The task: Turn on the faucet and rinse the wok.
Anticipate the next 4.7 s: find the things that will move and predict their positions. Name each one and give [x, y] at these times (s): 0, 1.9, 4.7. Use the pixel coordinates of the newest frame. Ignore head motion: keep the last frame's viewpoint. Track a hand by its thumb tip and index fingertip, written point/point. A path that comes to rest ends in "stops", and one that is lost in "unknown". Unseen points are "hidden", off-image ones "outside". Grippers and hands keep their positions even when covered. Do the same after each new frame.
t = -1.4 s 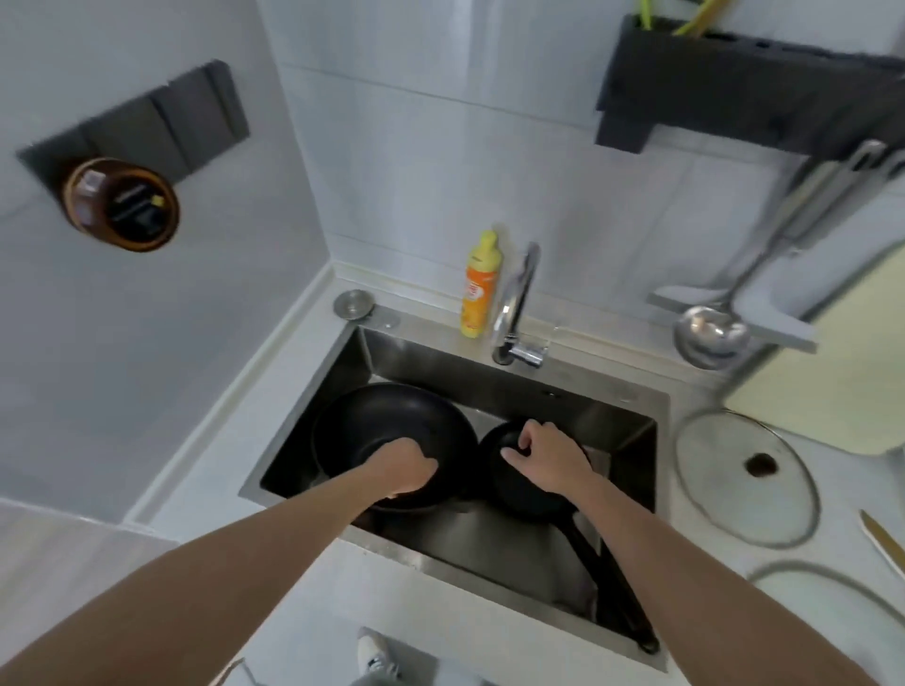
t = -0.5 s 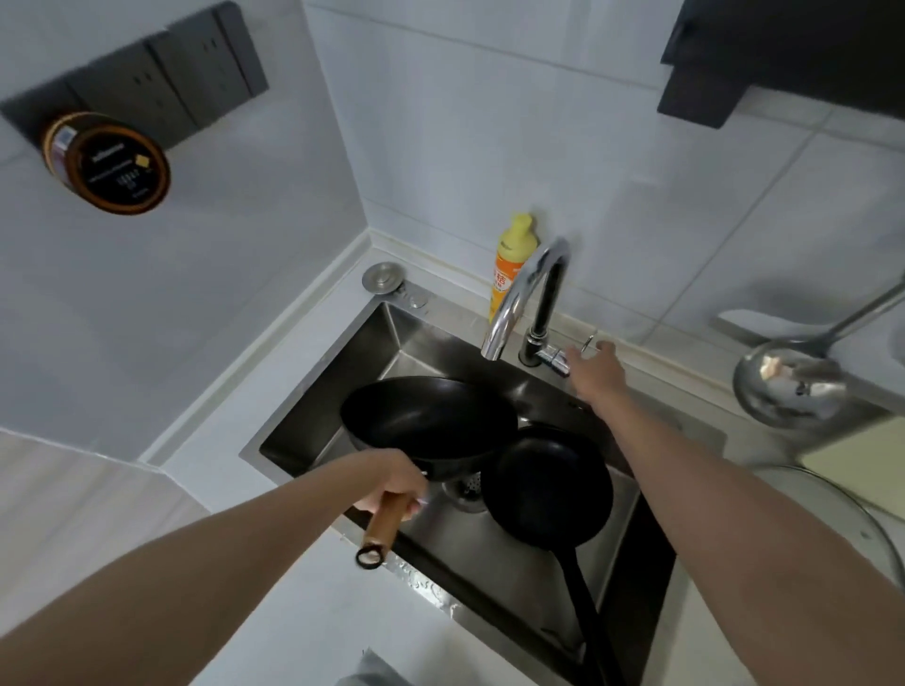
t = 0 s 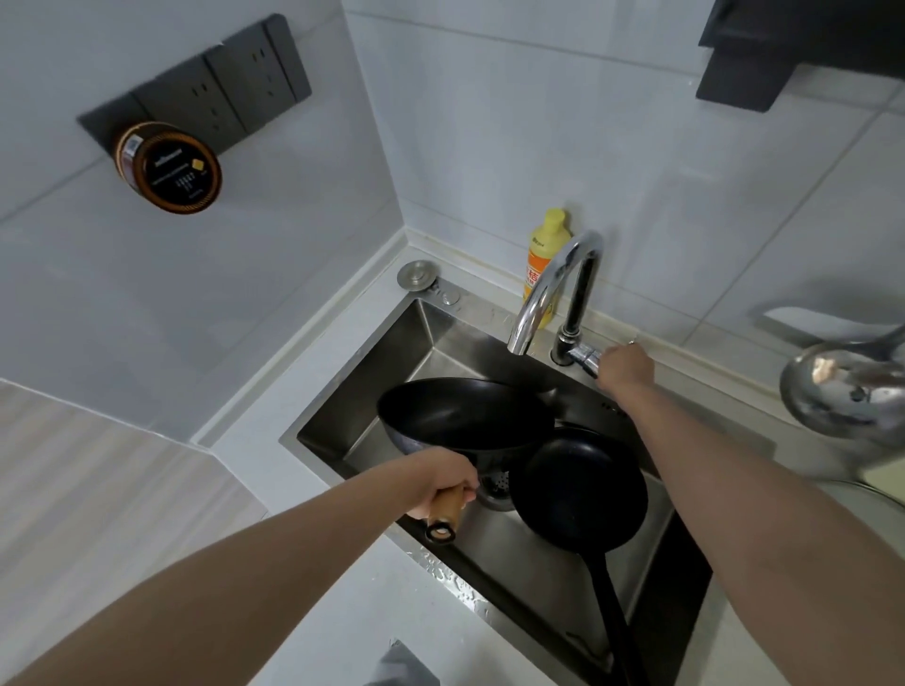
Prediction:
black wok with wooden handle: [464, 421] [359, 492] [374, 512]
chrome faucet lever: [605, 359] [552, 388] [552, 388]
left hand: [470, 491]/[469, 489] [346, 612]/[363, 595] [383, 634]/[384, 627]
right hand: [607, 360]/[606, 360] [350, 571]/[335, 576] [382, 574]/[369, 580]

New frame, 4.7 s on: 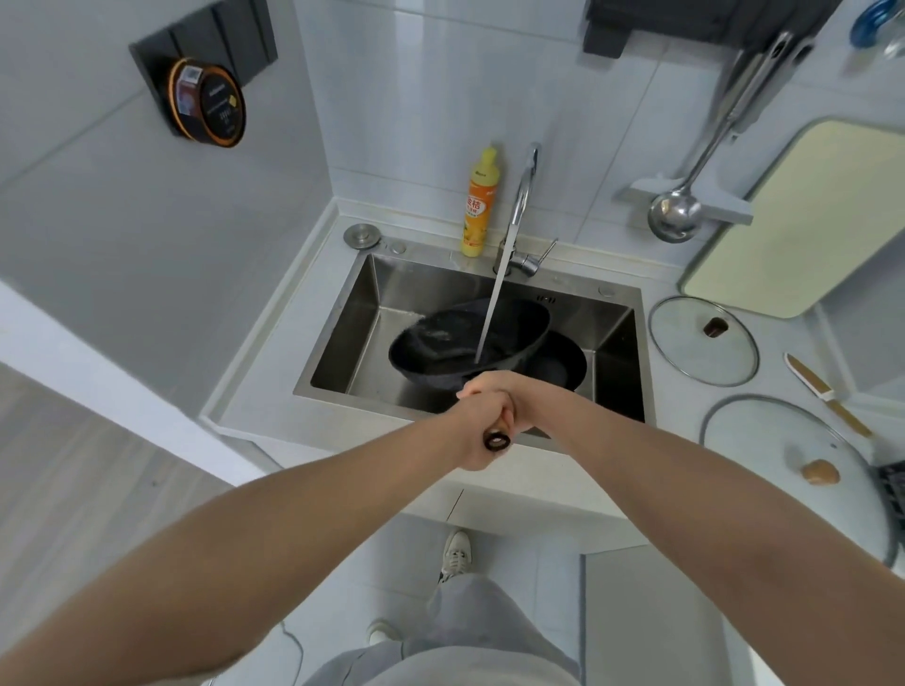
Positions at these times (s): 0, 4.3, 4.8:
black wok with wooden handle: [470, 344] [478, 320] [486, 322]
left hand: [507, 415]/[507, 409] [466, 402]/[458, 404] [481, 444]/[487, 449]
right hand: [475, 402]/[473, 403] [478, 386]/[471, 390] [482, 384]/[478, 395]

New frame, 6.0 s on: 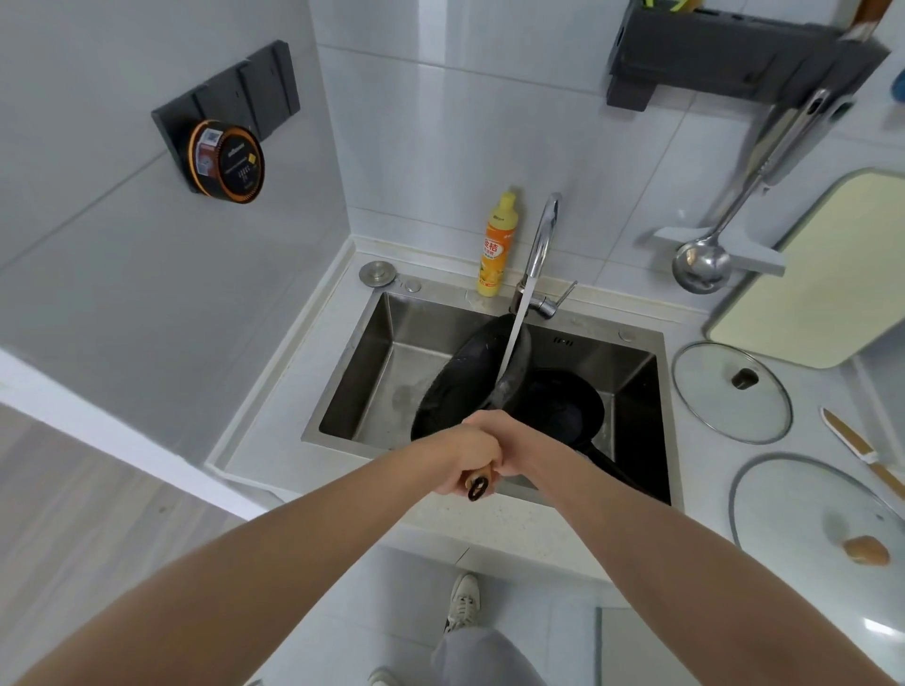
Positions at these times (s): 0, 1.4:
black wok with wooden handle: [472, 379] [480, 409]
left hand: [492, 468]/[498, 467] [491, 500]/[491, 498]
right hand: [464, 441]/[456, 448] [440, 454]/[440, 469]

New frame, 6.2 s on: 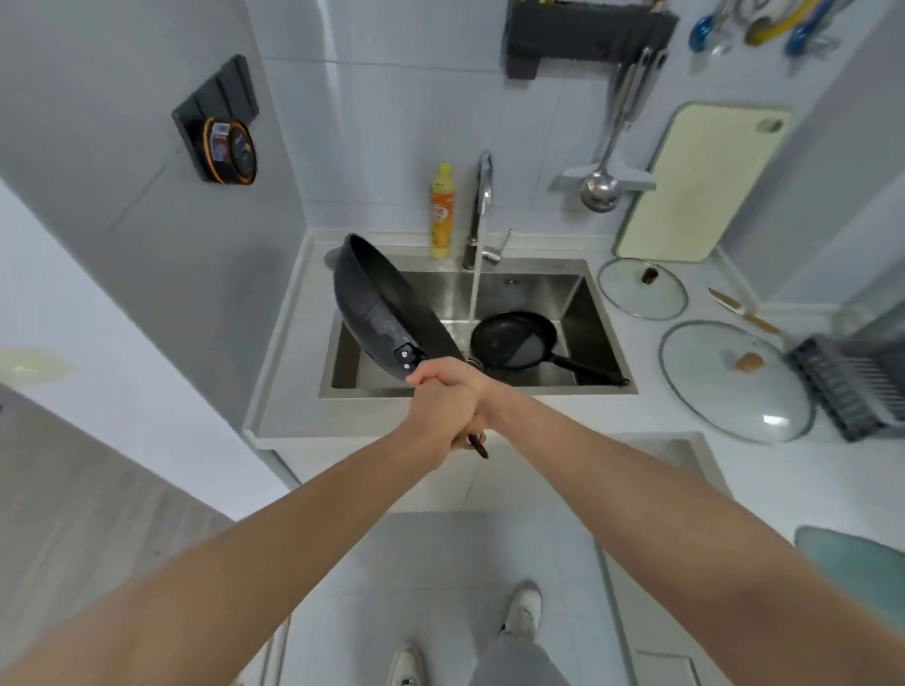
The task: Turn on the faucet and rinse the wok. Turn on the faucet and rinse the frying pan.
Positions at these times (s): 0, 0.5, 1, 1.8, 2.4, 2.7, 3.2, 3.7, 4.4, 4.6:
black wok with wooden handle: hidden hidden [902, 552] outside outside outside hidden hidden hidden hidden
small black frying pan: [513, 341] [513, 341] [513, 341] [513, 341] [513, 341] [513, 341] [514, 341] [510, 332] [434, 314] [417, 296]

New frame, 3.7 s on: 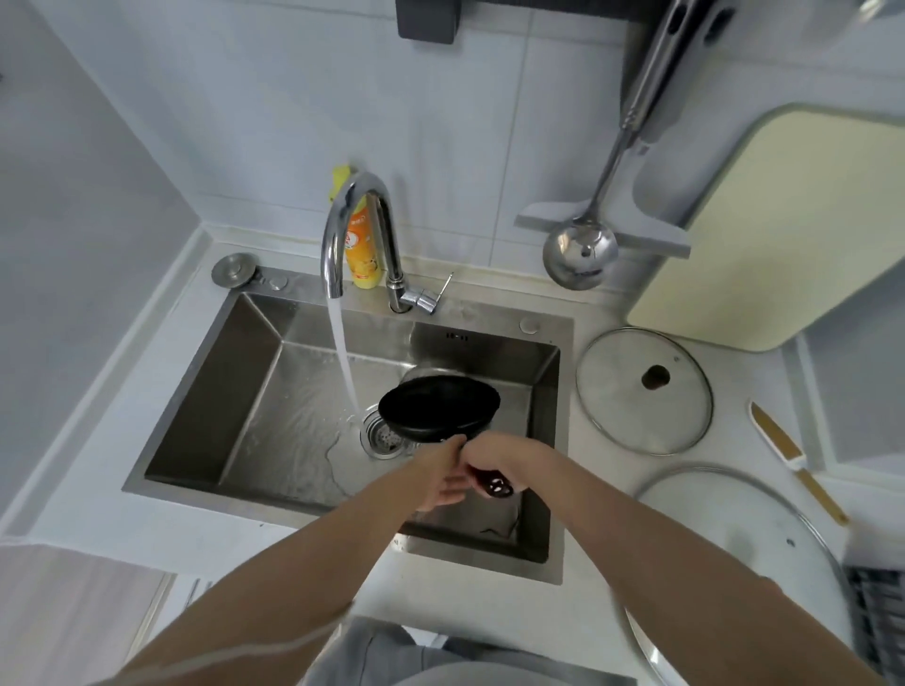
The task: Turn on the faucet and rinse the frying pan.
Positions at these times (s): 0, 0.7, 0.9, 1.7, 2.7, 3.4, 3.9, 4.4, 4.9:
small black frying pan: [438, 406] [330, 372] [307, 346] [363, 416] [358, 421] [331, 347] [336, 409] [325, 376] [362, 405]
left hand: [467, 439]/[473, 459] [388, 419]/[390, 428] [381, 413]/[386, 420] [411, 434]/[426, 445] [410, 440]/[425, 446] [390, 413]/[407, 413] [403, 441]/[414, 452] [401, 423]/[396, 434] [414, 431]/[421, 451]
right hand: [469, 466]/[466, 471] [365, 457]/[375, 465] [361, 448]/[371, 454] [398, 469]/[412, 472] [400, 464]/[414, 471] [400, 451]/[395, 442] [393, 490]/[401, 491] [403, 469]/[404, 474] [402, 480]/[411, 482]

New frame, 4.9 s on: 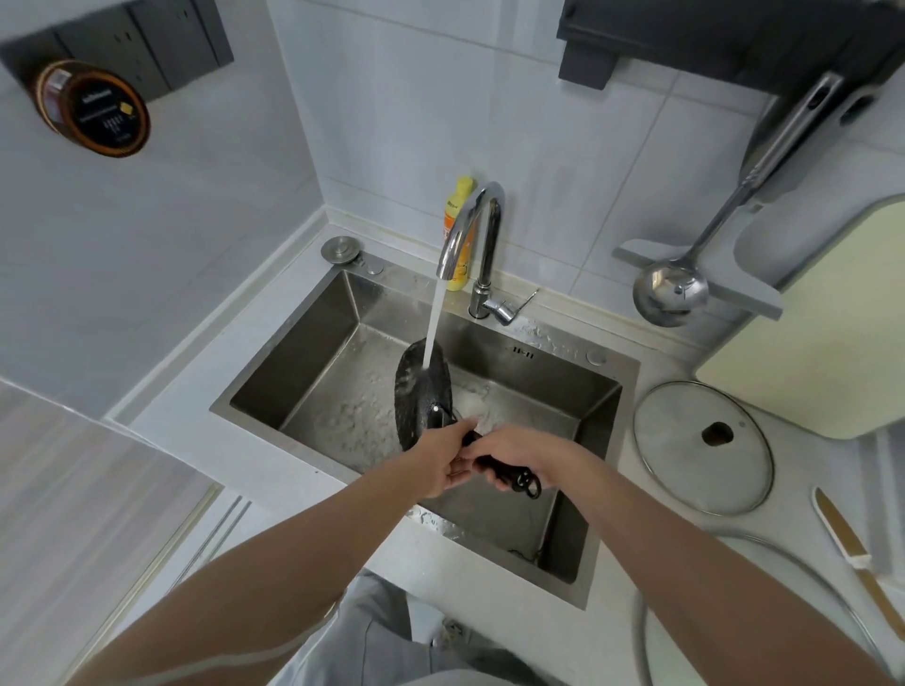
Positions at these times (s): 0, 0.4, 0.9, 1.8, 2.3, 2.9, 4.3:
small black frying pan: [423, 393] [416, 400] [402, 392] [410, 396] [422, 391] [412, 333] [412, 407]
left hand: [477, 420]/[479, 440] [477, 437]/[473, 456] [445, 430]/[454, 439] [465, 440]/[474, 449] [475, 435]/[479, 446] [463, 410]/[470, 416] [479, 432]/[481, 445]
right hand: [461, 457]/[470, 462] [469, 452]/[477, 482] [439, 450]/[444, 459] [472, 464]/[477, 464] [452, 474]/[457, 474] [448, 452]/[450, 432] [467, 454]/[473, 462]

